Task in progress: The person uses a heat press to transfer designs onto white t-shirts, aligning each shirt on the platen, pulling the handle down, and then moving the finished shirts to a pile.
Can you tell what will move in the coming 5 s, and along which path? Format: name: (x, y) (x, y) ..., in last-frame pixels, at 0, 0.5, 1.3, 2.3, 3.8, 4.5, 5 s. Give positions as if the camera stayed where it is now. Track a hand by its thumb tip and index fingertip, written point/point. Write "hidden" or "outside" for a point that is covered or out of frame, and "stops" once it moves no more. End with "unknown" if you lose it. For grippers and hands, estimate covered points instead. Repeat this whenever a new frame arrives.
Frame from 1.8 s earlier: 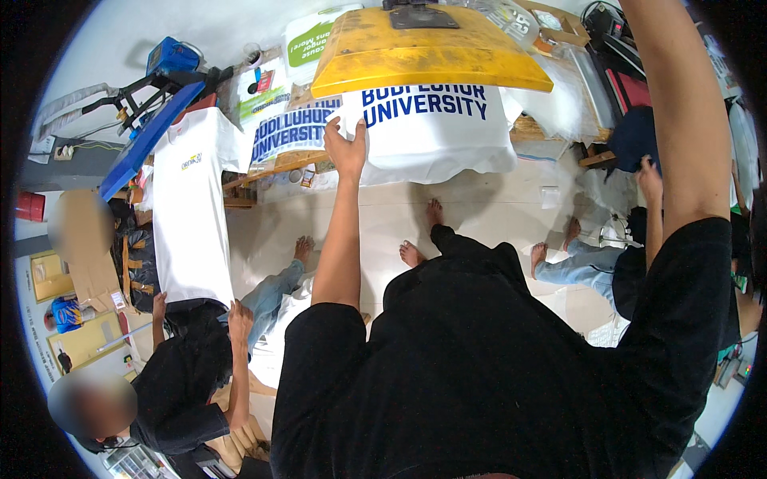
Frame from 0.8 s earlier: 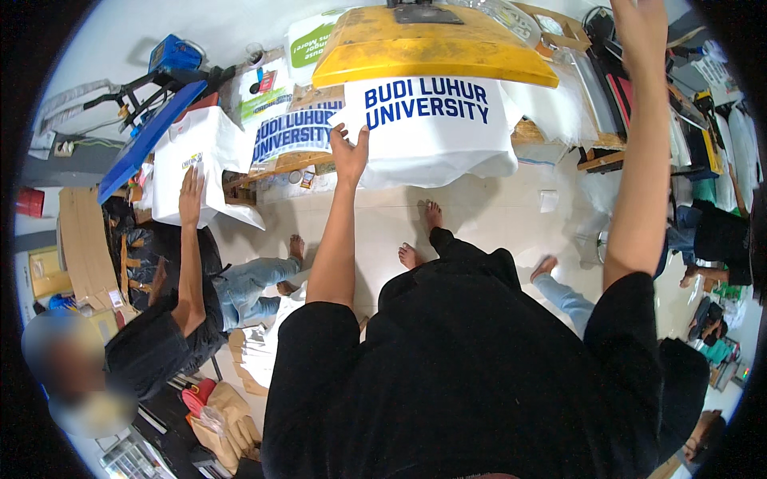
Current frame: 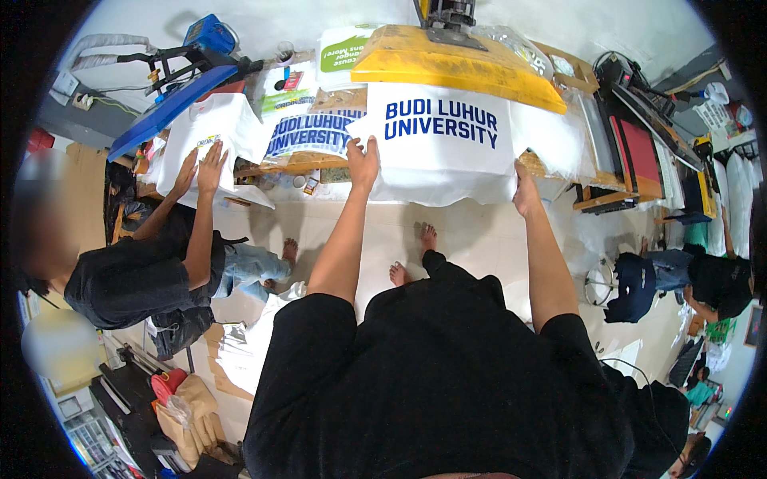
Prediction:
white t-shirt with blue university print: (441, 144) (441, 151) (418, 298) (281, 345) (293, 346) stops
plain white t-shirt: hidden hidden (358, 422) (358, 422) (364, 407) (354, 430) (357, 396)
left hand: (373, 138)/(359, 142) (345, 166)/(355, 165) (365, 380)/(370, 376) (322, 433)/(319, 440) (400, 437)/(406, 440) (352, 448)/(352, 440) (395, 442)/(391, 433)
right hand: (518, 160)/(508, 159) (535, 176)/(532, 170) (479, 195)/(471, 176) (304, 274)/(299, 265) (421, 301)/(424, 298) (401, 330)/(399, 324) (341, 436)/(338, 428)

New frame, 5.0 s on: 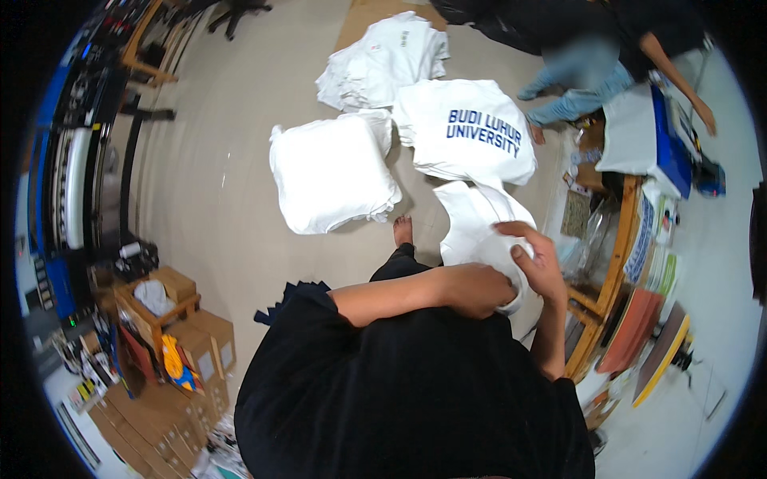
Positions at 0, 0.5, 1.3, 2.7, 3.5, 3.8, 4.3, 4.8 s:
plain white t-shirt: (482, 234) (521, 314) (588, 303) (633, 248) (615, 251) (611, 266) (611, 292) (620, 312)
left hand: (486, 309)/(491, 300) (542, 334)/(556, 331) (635, 276)/(636, 275) (725, 306)/(728, 313) (700, 235)/(706, 236) (687, 226)/(693, 222) (683, 238)/(685, 236) (687, 269)/(689, 269)
right hand: (512, 243)/(503, 231) (538, 335)/(531, 314) (612, 372)/(632, 365) (604, 329)/(607, 329) (613, 352)/(622, 352) (613, 363)/(614, 362) (630, 389)/(634, 391) (616, 399)/(614, 401)

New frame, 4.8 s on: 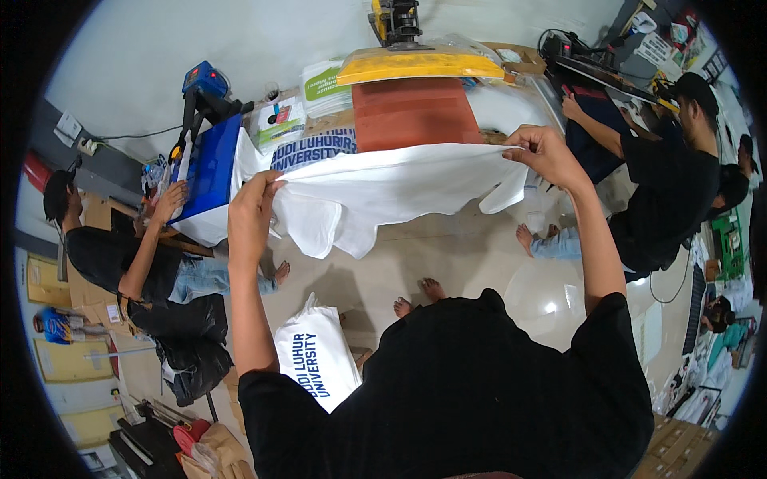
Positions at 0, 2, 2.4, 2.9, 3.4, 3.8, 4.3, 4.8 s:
plain white t-shirt: (395, 189) (421, 134) (417, 148) (420, 174) (417, 153) (415, 144) (417, 159) (421, 142)
left hand: (277, 183)/(274, 177) (318, 123)/(316, 117) (335, 102)/(333, 99) (340, 99)/(334, 96) (340, 157)/(348, 163) (328, 159)/(337, 164) (334, 176)/(342, 181) (379, 101)/(375, 92)
right hand: (506, 155)/(509, 155) (521, 105)/(521, 101) (475, 93)/(477, 86) (462, 80)/(467, 77) (489, 144)/(480, 151) (503, 146)/(499, 146) (506, 169)/(502, 171) (453, 101)/(451, 93)

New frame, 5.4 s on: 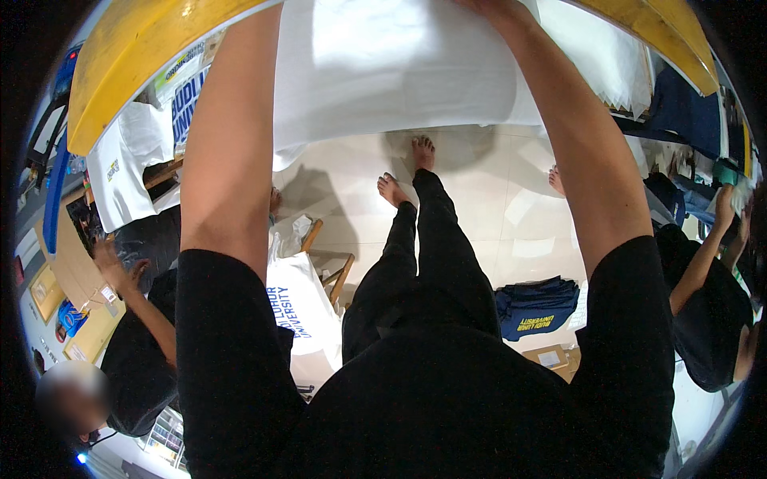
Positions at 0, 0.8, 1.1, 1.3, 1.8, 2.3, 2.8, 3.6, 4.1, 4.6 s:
plain white t-shirt: (401, 66) (414, 69) (410, 62) (385, 72) (390, 64) (396, 63) (402, 71) (400, 63) (405, 58) (406, 55)
left hand: outside outside outside outside outside outside (262, 29)/(268, 26) (266, 102)/(303, 100) (277, 84)/(299, 78) (274, 87)/(291, 82)
right hand: outside outside outside outside outside outside outside (550, 74)/(530, 70) (534, 61)/(531, 57) (540, 59)/(537, 59)

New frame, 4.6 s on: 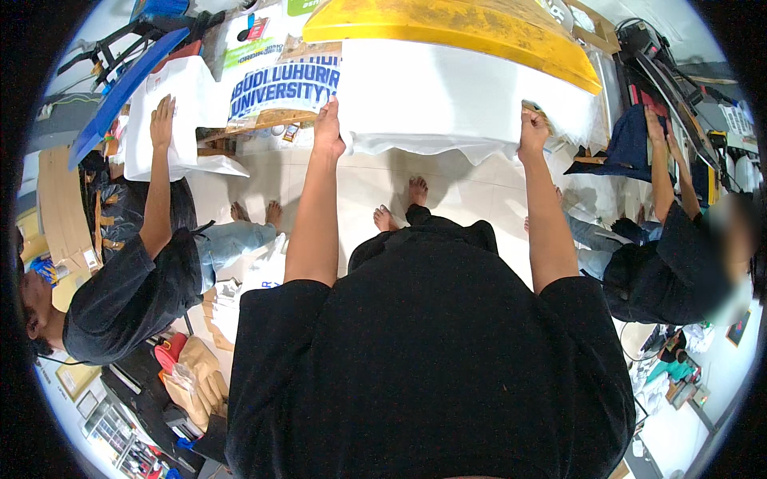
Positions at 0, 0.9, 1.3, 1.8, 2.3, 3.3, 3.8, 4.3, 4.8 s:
plain white t-shirt: (429, 98) (395, 96) (443, 102) stops
clear transfer sheet with blue lettering: (282, 90) (282, 90) (282, 90) (282, 90) (296, 104) (355, 60) (437, 66) (434, 73) (434, 76)
left hand: (333, 97)/(343, 98) (392, 91)/(370, 67) (320, 103)/(301, 90) (321, 97)/(306, 86) (314, 81)/(306, 81) (396, 77)/(390, 60) (383, 81)/(381, 62) (381, 90)/(378, 73) (381, 88)/(375, 70)
right hand: (522, 111)/(519, 111) (420, 70)/(438, 40) (457, 89)/(479, 62) (470, 91)/(492, 70) (398, 98)/(405, 78) (418, 77)/(419, 79) (495, 70)/(509, 65) (472, 97)/(491, 78) (474, 95)/(494, 76)

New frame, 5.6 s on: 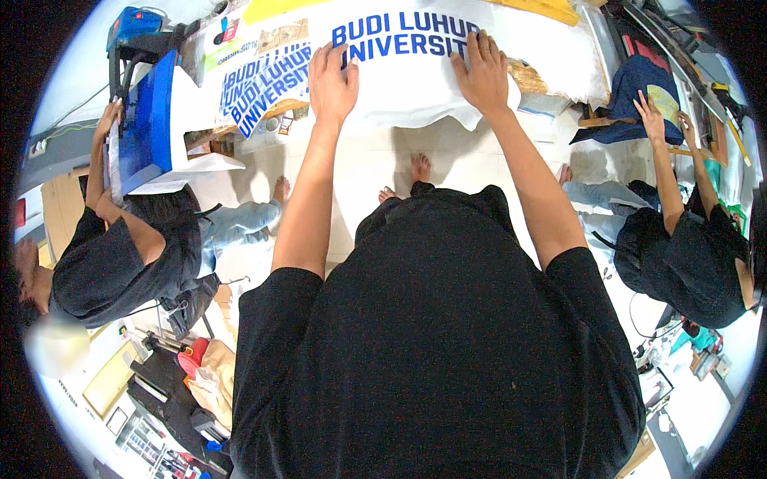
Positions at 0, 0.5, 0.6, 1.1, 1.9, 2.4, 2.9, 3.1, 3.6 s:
left hand: (353, 62)/(344, 45) (351, 64)/(342, 47) (351, 63)/(342, 47) (353, 63)/(343, 48) (352, 64)/(343, 48) (352, 65)/(343, 49) (312, 71)/(305, 56) (284, 115)/(275, 101) (353, 158)/(348, 139)
right hand: (454, 54)/(473, 33) (453, 57)/(473, 36) (452, 57)/(474, 36) (454, 57)/(475, 36) (455, 58)/(474, 36) (454, 58)/(474, 36) (484, 67)/(492, 50) (508, 88)/(509, 77) unknown

